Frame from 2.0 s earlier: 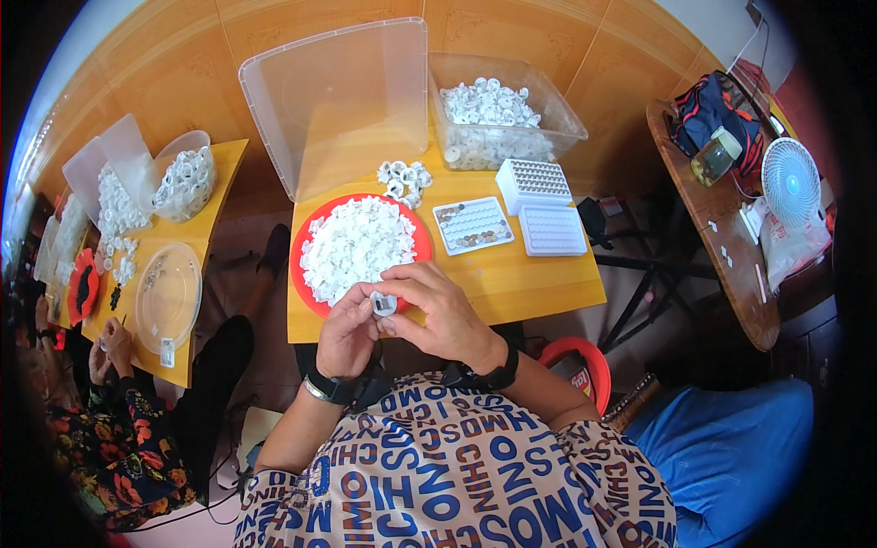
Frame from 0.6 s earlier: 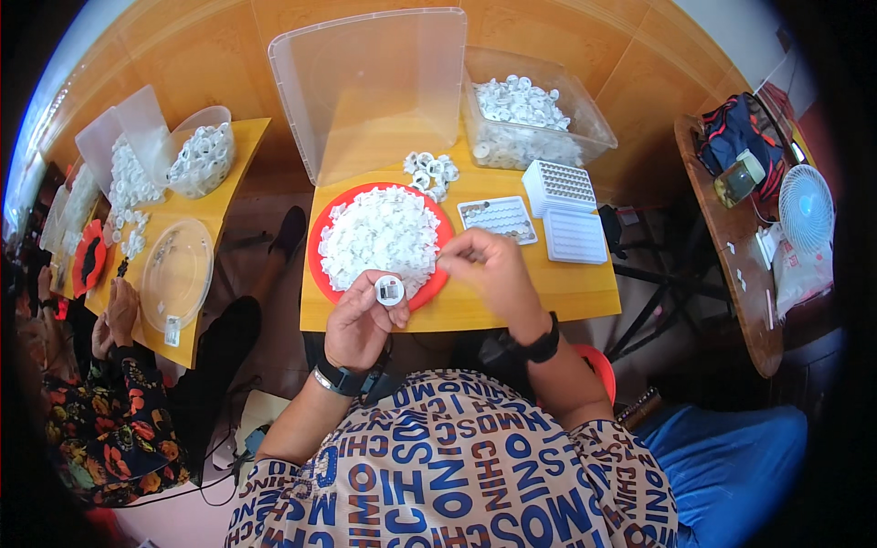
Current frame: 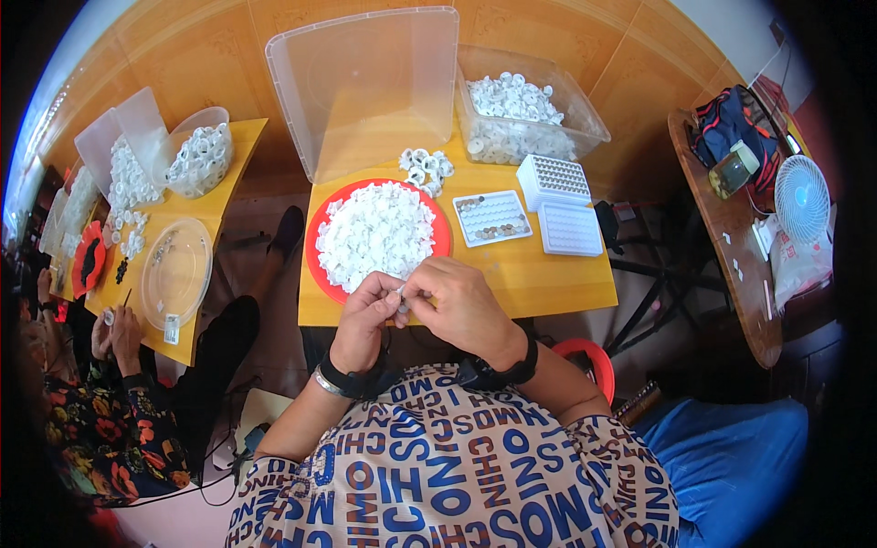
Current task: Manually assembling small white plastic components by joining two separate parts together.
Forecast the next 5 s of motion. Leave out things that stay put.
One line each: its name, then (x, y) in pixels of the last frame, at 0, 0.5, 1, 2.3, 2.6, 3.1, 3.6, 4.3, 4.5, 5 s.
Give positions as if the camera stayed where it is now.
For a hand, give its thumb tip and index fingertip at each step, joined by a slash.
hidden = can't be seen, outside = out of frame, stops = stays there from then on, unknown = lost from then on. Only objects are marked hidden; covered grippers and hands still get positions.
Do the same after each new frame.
round white plastic housing: (401, 296) (402, 297) (404, 297) (386, 289) (387, 290) (384, 287) (384, 286) (392, 294) stops
small silver button battery: (419, 272) (405, 293) (405, 296) hidden hidden hidden hidden hidden hidden hidden
small silver button battery: hidden hidden hidden hidden hidden hidden (411, 274) (396, 293) stops
left hand: (393, 291)/(403, 290) (391, 288)/(402, 291) (390, 291)/(402, 292) (367, 284)/(382, 283) (367, 284)/(383, 283) (362, 282)/(379, 281) (359, 283)/(380, 279) (374, 293)/(388, 287) stops
right hand: (415, 293)/(421, 294) (414, 295)/(419, 293) (414, 297)/(420, 296) (446, 257)/(444, 251) (493, 199)/(493, 194) (486, 197)/(486, 198) (424, 274)/(423, 268) (411, 293)/(412, 289) stops

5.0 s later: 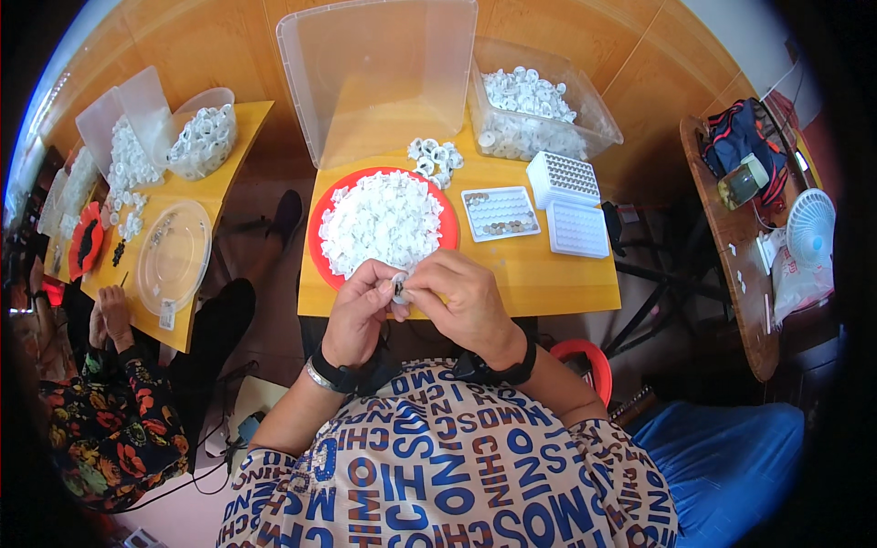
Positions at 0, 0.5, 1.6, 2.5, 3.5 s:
round white plastic housing: (400, 288) (402, 285) (409, 312) (430, 347) (343, 303)
small silver button battery: (401, 288) (406, 282) (413, 313) hidden hidden
left hand: (384, 280)/(400, 280) (383, 280)/(398, 277) (392, 306)/(406, 303) (418, 344)/(432, 336) (324, 298)/(341, 293)
right hand: (415, 287)/(419, 287) (414, 283)/(421, 280) (425, 312)/(432, 311) (434, 345)/(439, 342) (347, 303)/(351, 292)

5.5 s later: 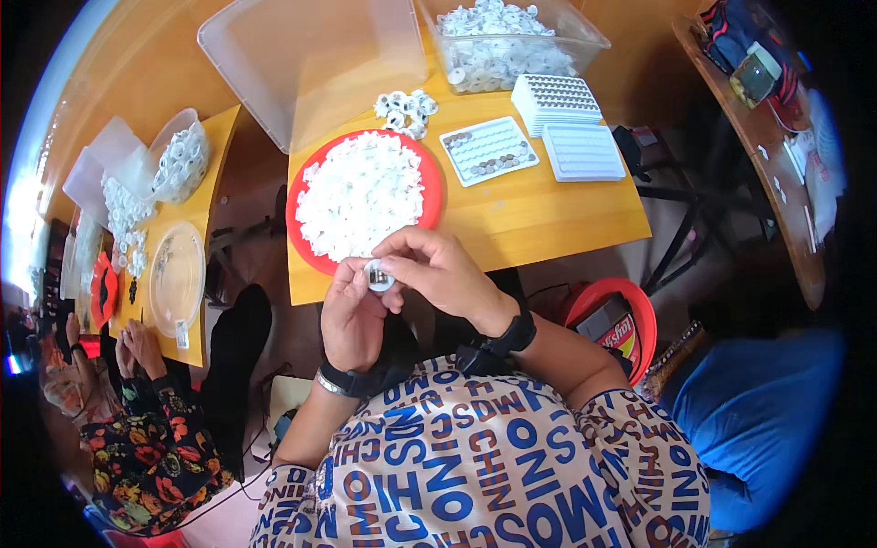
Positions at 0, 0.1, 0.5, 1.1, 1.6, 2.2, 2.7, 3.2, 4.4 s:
round white plastic housing: (378, 275) (379, 273) (375, 273) (379, 266) (382, 273) (383, 277) (385, 275) (387, 277) (353, 270)
left hand: (356, 273)/(373, 270) (359, 269)/(375, 268) (357, 268)/(369, 270) (358, 256)/(373, 265) (363, 260)/(374, 268) (370, 263)/(380, 270) (370, 261)/(378, 272) (372, 264)/(380, 272) (334, 262)/(350, 261)
right hand: (381, 274)/(378, 263) (382, 268)/(376, 262) (377, 266)/(373, 264) (381, 255)/(380, 257) (390, 263)/(385, 257) (390, 267)/(393, 268) (392, 268)/(393, 267) (392, 274)/(385, 265) (371, 296)/(353, 267)

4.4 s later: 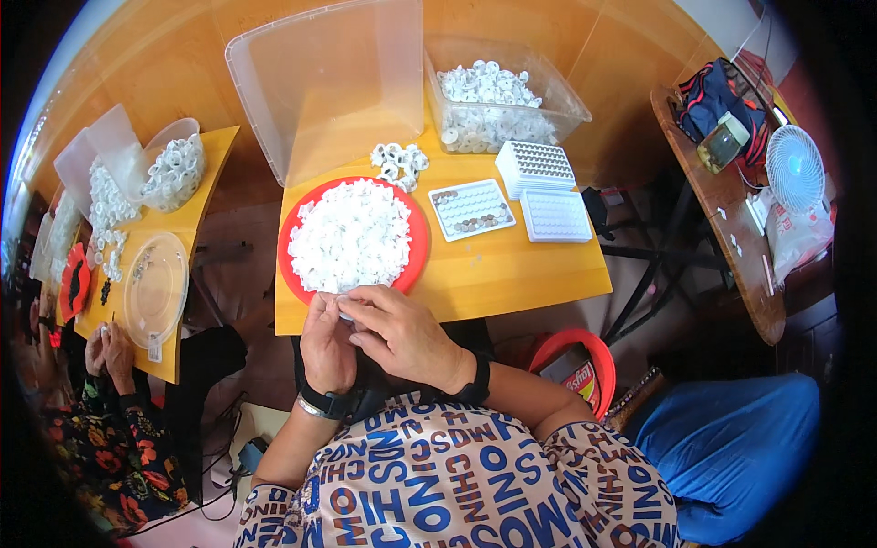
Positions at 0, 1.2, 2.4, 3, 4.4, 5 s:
round white plastic housing: (345, 308) (340, 309) (351, 326) (361, 340) (358, 336) (357, 333)
left hand: (327, 299)/(342, 300) (318, 301)/(334, 304) (323, 319)/(346, 315) (334, 332)/(359, 328) (331, 328)/(355, 326) (333, 323)/(353, 321)
right hand: (360, 334)/(346, 305) (383, 231)/(387, 227) (371, 304)/(367, 298) (375, 316)/(366, 299) (372, 315)/(360, 305) (377, 316)/(360, 310)

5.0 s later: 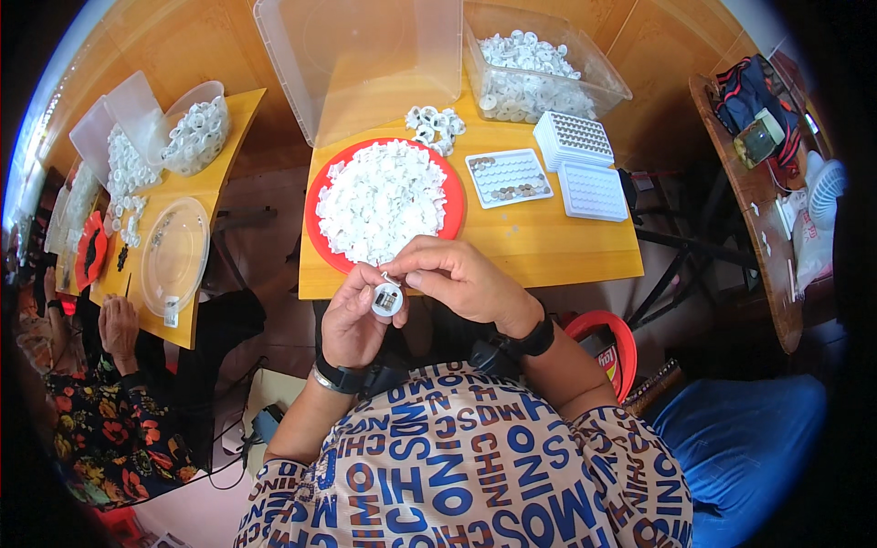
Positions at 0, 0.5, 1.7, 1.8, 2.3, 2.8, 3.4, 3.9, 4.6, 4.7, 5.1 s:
round white plastic housing: (386, 299) (391, 303) (385, 285) (386, 285) (386, 286) (386, 287) (382, 285) (373, 281) (385, 280) stops
left hand: (362, 287)/(383, 285) (367, 288)/(387, 291) (364, 276)/(380, 275) (364, 275)/(380, 274) (366, 274)/(379, 276) (366, 273)/(381, 276) (358, 274)/(378, 275) (346, 268)/(370, 271) (362, 268)/(379, 268) stops

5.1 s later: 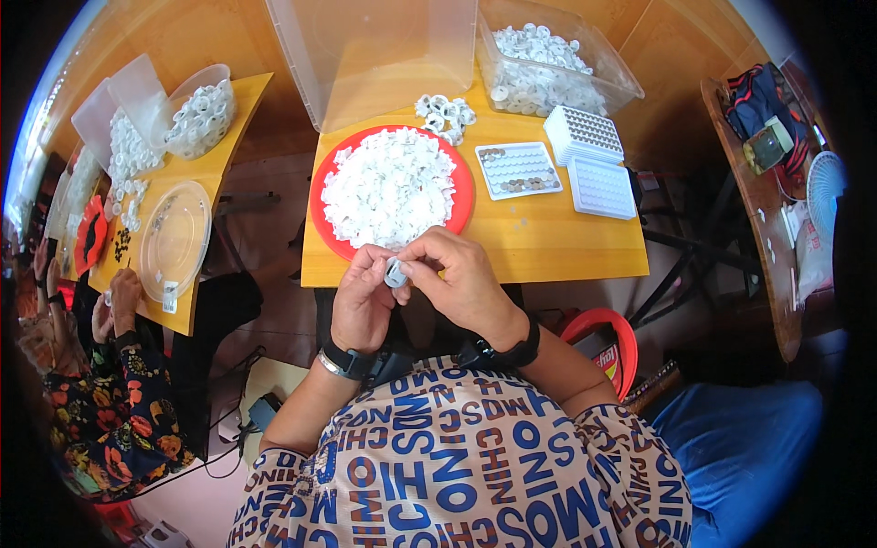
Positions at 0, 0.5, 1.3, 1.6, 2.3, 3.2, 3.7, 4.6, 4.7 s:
round white plastic housing: (396, 274) (394, 274) (402, 266) (398, 267) (391, 267) (394, 260) (401, 260) (423, 209) (463, 145)
left hand: (376, 258)/(391, 260) (375, 259)/(390, 263) (391, 270)/(406, 257) (385, 267)/(398, 261) (384, 269)/(390, 261) (380, 264)/(393, 253) (396, 272)/(403, 252) (390, 223)/(405, 210) (367, 216)/(380, 200)
right hand: (409, 264)/(410, 261) (406, 266)/(409, 261) (410, 268)/(415, 255) (408, 273)/(411, 260) (402, 273)/(406, 261) (402, 271)/(399, 258) (410, 255)/(409, 252) (430, 193)/(436, 196) (476, 135)/(473, 143)

